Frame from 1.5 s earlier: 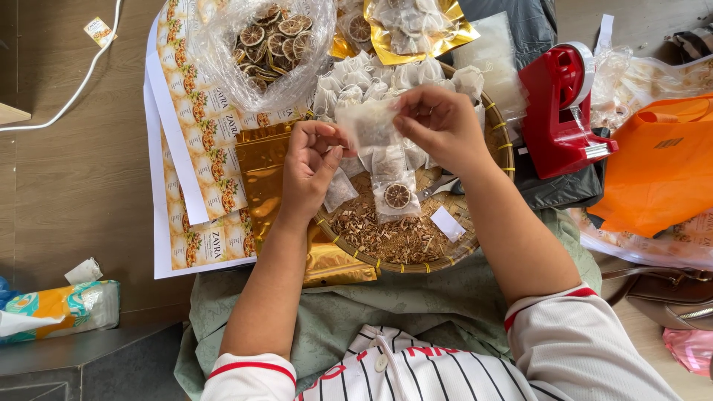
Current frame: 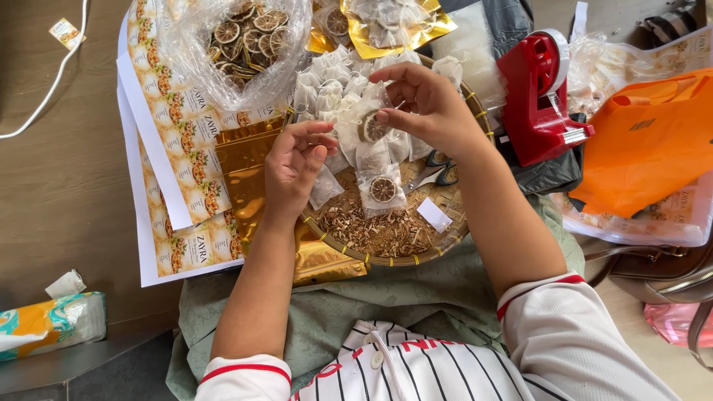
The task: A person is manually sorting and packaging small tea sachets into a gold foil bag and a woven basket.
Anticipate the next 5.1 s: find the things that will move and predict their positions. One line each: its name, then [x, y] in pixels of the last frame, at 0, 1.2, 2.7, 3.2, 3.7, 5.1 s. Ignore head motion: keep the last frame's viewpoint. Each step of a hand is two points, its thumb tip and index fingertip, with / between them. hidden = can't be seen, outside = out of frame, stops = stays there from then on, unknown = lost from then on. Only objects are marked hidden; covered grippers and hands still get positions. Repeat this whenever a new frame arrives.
clear packet with tea sachet and citrus slice: [371, 127] [417, 171] stops
translucent dotted plastic pouch: hidden hidden [471, 52] [483, 18] [361, 167] [372, 154]
left hand: [323, 149]/[326, 129] [329, 144]/[333, 129] [336, 144]/[339, 130] [336, 144]/[340, 130] [345, 156]/[332, 128] [352, 162]/[344, 135]
right hand: [376, 117]/[371, 83] [493, 36]/[478, 27] [482, 44]/[465, 23] [511, 36]/[506, 1] [390, 148]/[370, 112] [390, 148]/[385, 97]

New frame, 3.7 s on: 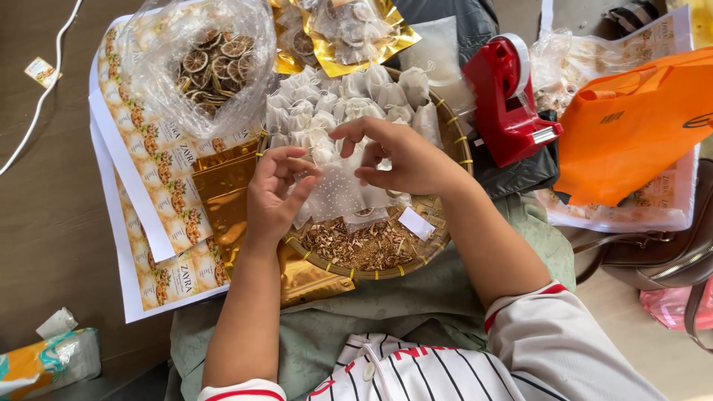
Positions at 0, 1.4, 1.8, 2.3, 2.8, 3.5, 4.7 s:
translucent dotted plastic pouch: [334, 189] [345, 175] [343, 166] [341, 166] [345, 166] [341, 172] [289, 160]
left hand: [317, 180]/[303, 153] [326, 184]/[315, 159] [328, 188]/[311, 150] [316, 179]/[308, 149] [359, 200]/[337, 155] [350, 187]/[339, 154] [299, 177]/[259, 143]
right hand: [361, 168]/[335, 136] [362, 168]/[351, 118] [365, 162]/[357, 117] [363, 163]/[357, 119] [357, 173]/[346, 123] [360, 181]/[339, 109] [339, 158]/[323, 135]

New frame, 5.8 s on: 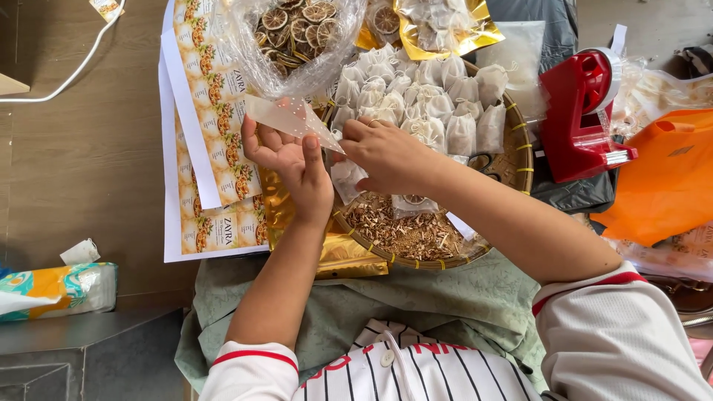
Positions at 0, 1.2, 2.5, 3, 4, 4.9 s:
translucent dotted plastic pouch: [292, 119] [380, 134] [381, 138] [380, 138] [361, 127] [388, 138]
white tea sachet: hidden [389, 128] [386, 137] [383, 139] [358, 131] [385, 150]
left hand: [308, 135]/[250, 118] [392, 160]/[353, 105] [381, 156]/[370, 117] [387, 164]/[367, 119] [365, 145]/[342, 107] [380, 163]/[361, 108]
right hand: [361, 190]/[351, 157] [412, 122]/[403, 126] [398, 151]/[400, 130] [400, 145]/[400, 131] [334, 39]/[330, 25] [439, 98]/[434, 85]

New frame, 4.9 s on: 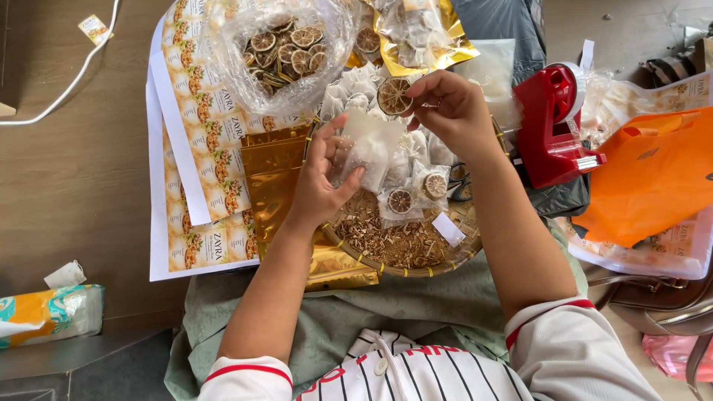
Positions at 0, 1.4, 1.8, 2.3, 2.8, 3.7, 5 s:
translucent dotted plastic pouch: [369, 148] [372, 152] [375, 151] [376, 156] [379, 157] stops
dried citrus slice: [394, 97] [380, 144] [384, 144] [377, 157] [376, 159] stops
left hand: [363, 172]/[343, 120] [372, 173]/[362, 131] [380, 177]/[368, 132] [376, 179]/[362, 130] [376, 179]/[365, 125] [366, 173]/[372, 138] [365, 178]/[371, 139]
right hand: [416, 109]/[410, 97] [393, 135]/[395, 131] [397, 132]/[400, 128] [381, 154]/[382, 144] [387, 146]/[380, 139] [386, 159]/[384, 154] [384, 160]/[380, 149]

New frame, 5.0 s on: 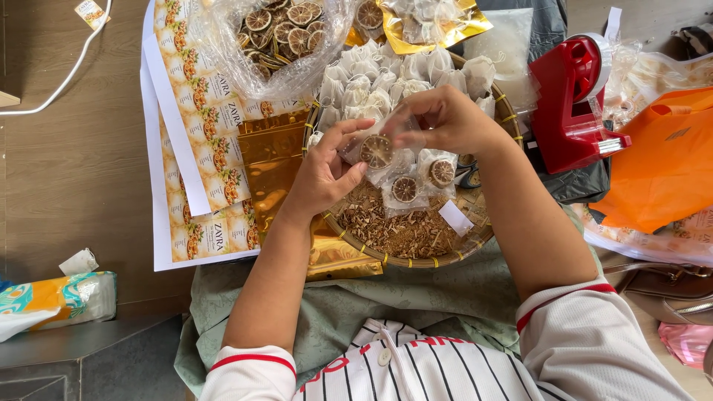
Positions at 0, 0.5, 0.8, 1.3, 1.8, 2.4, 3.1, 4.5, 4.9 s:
translucent dotted plastic pouch: [381, 149] [383, 150] [381, 150] [376, 135] [374, 136] [369, 141] [367, 144] [335, 121] [344, 123]
dried citrus slice: [377, 151] [376, 153] [376, 155] [372, 149] [373, 152] [367, 161] [371, 165] hidden hidden
left hand: [366, 166]/[372, 124] [361, 172]/[369, 121] [359, 171]/[371, 127] [360, 161]/[364, 113] [370, 161]/[363, 117] [372, 167]/[365, 115] [369, 164]/[363, 120] [372, 170]/[346, 114] [367, 161]/[366, 124]
right hand: [385, 147]/[382, 134] [386, 148]/[383, 133] [390, 141]/[384, 140] [380, 153]/[381, 132] [382, 152]/[373, 134] [377, 154]/[368, 142] [378, 150]/[368, 144] [360, 153]/[350, 118] [366, 140]/[353, 131]

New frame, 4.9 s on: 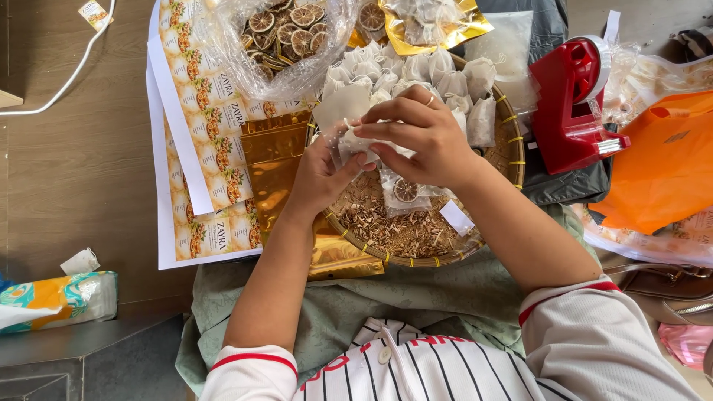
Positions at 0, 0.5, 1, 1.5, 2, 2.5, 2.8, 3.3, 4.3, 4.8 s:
translucent dotted plastic pouch: [346, 125] [350, 133] [350, 136] [353, 137] [359, 137] [360, 142] [363, 147] [364, 152] [369, 145] [366, 138]
white tea sachet: [354, 144] [355, 149] [355, 150] [359, 151] [362, 146] [362, 146] [363, 152] [364, 154] [369, 148] [366, 143]
left hand: [369, 162]/[367, 126] [371, 163]/[370, 135] [361, 156]/[362, 139] [351, 143]/[361, 129] [343, 132]/[359, 117] [342, 135]/[346, 120] [343, 137]/[348, 122] [343, 143]/[350, 154] [360, 143]/[355, 138] [349, 138]/[337, 123]
right hand: [368, 142]/[356, 133] [365, 138]/[359, 131] [367, 139]/[374, 122] [368, 138]/[368, 125] [378, 130]/[378, 117] [379, 132]/[375, 115] [380, 129]/[375, 122] [386, 130]/[381, 132] [384, 134]/[383, 118] [383, 131]/[385, 116]

